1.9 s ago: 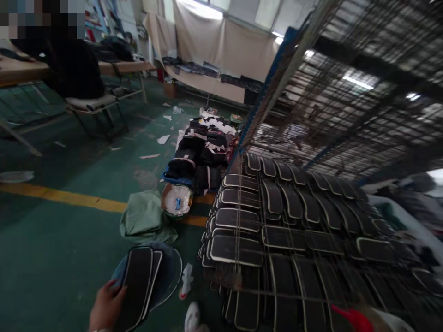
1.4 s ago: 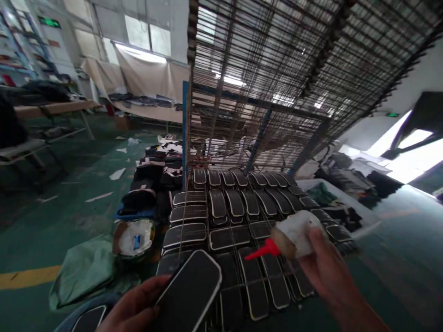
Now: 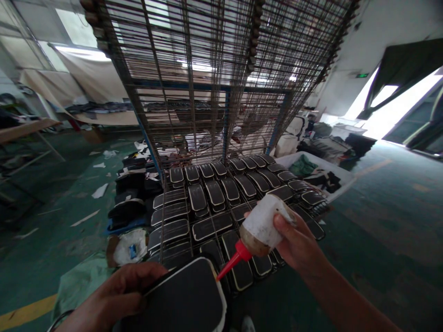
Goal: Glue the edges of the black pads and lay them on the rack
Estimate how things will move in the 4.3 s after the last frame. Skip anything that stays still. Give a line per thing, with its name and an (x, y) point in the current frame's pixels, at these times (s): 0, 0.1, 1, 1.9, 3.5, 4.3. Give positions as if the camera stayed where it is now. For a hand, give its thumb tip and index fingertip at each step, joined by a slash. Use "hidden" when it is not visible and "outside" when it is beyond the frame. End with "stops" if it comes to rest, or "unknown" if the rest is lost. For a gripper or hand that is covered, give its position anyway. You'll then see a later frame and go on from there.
glue bottle with red nozzle: (262, 229) (263, 231) (265, 222) (249, 242) (252, 247) (247, 249)
black pad with white edge: (179, 304) (176, 302) (180, 271) (172, 279) (169, 258) hidden
left hand: (146, 304)/(170, 279) (147, 302)/(168, 279) (160, 287)/(165, 259) (163, 274)/(167, 250) (149, 268)/(139, 265) unknown
right hand: (274, 215)/(265, 201) (277, 216)/(266, 203) (279, 209)/(274, 202) (261, 232)/(255, 219) (265, 246)/(262, 222) (259, 252)/(258, 227)

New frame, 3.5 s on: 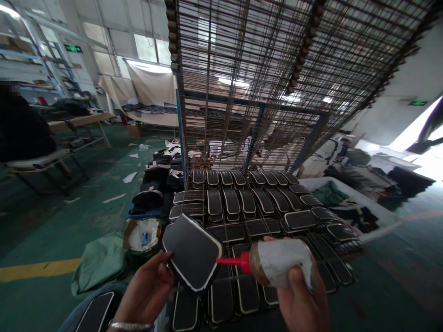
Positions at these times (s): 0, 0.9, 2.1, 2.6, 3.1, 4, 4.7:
glue bottle with red nozzle: (278, 263) (273, 263) (240, 274) (252, 275) (280, 242) (288, 226) (280, 256)
black pad with white edge: (192, 251) hidden (223, 239) (218, 261) (207, 261) (209, 267) (202, 281)
right hand: (295, 264)/(291, 241) (288, 269)/(285, 244) (259, 262)/(238, 258) (261, 252)/(248, 257) (294, 231)/(278, 225) (304, 220)/(298, 210) (296, 249)/(286, 236)

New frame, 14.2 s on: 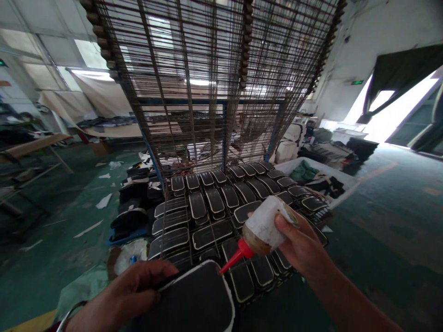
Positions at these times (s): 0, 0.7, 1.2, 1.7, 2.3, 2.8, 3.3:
glue bottle with red nozzle: (265, 228) (269, 230) (264, 224) (253, 238) (240, 267) (232, 274) (249, 249)
black pad with white edge: (188, 304) (176, 290) (180, 277) (174, 282) (160, 297) (152, 287) (164, 270)
left hand: (165, 297)/(184, 287) (159, 283)/(175, 265) (165, 277)/(172, 260) (166, 271)/(170, 256) (159, 267)/(159, 257) (139, 267)/(138, 258) (139, 282)/(132, 277)
right hand: (276, 214)/(268, 204) (281, 216)/(271, 208) (275, 213)/(272, 208) (263, 226)/(261, 220) (251, 257)/(246, 239) (243, 260)/(240, 241) (260, 245)/(256, 226)

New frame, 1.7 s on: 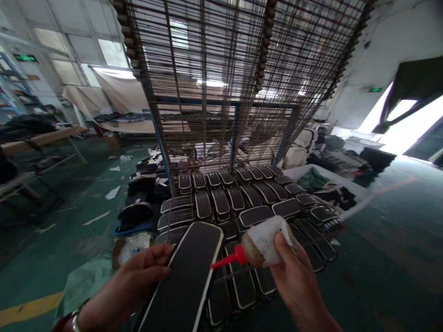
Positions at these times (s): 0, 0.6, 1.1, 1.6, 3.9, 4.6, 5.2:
glue bottle with red nozzle: (265, 243) (250, 273) (242, 278) (260, 255) (228, 272) (263, 218) (264, 222)
black pad with white edge: (184, 279) (169, 293) (161, 282) (172, 266) (192, 264) (185, 269) (178, 275)
left hand: (177, 268)/(181, 253) (169, 263)/(170, 253) (150, 261)/(149, 252) (147, 276)/(142, 270) (175, 252)/(178, 247) unknown
right hand: (277, 232)/(273, 226) (263, 263)/(256, 244) (255, 266)/(250, 246) (273, 252)/(268, 231) (233, 253)/(222, 253) (275, 208)/(269, 198) (275, 214)/(271, 207)

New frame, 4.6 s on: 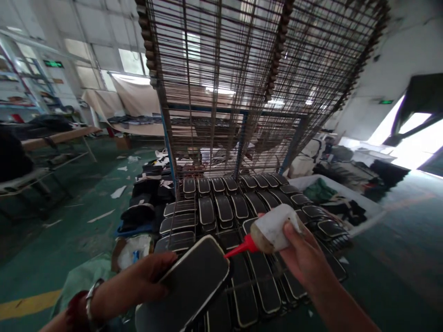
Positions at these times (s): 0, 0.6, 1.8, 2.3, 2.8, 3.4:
glue bottle with red nozzle: (272, 231) (272, 234) (253, 274) (244, 302) (239, 318) (225, 278)
black pad with white edge: (190, 279) (183, 285) (170, 303) (162, 313) (154, 301) (162, 291)
right hand: (286, 221)/(278, 210) (285, 227)/(280, 220) (265, 265)/(261, 250) (258, 294)/(253, 266) (257, 321)/(251, 276) (237, 262)/(229, 262)

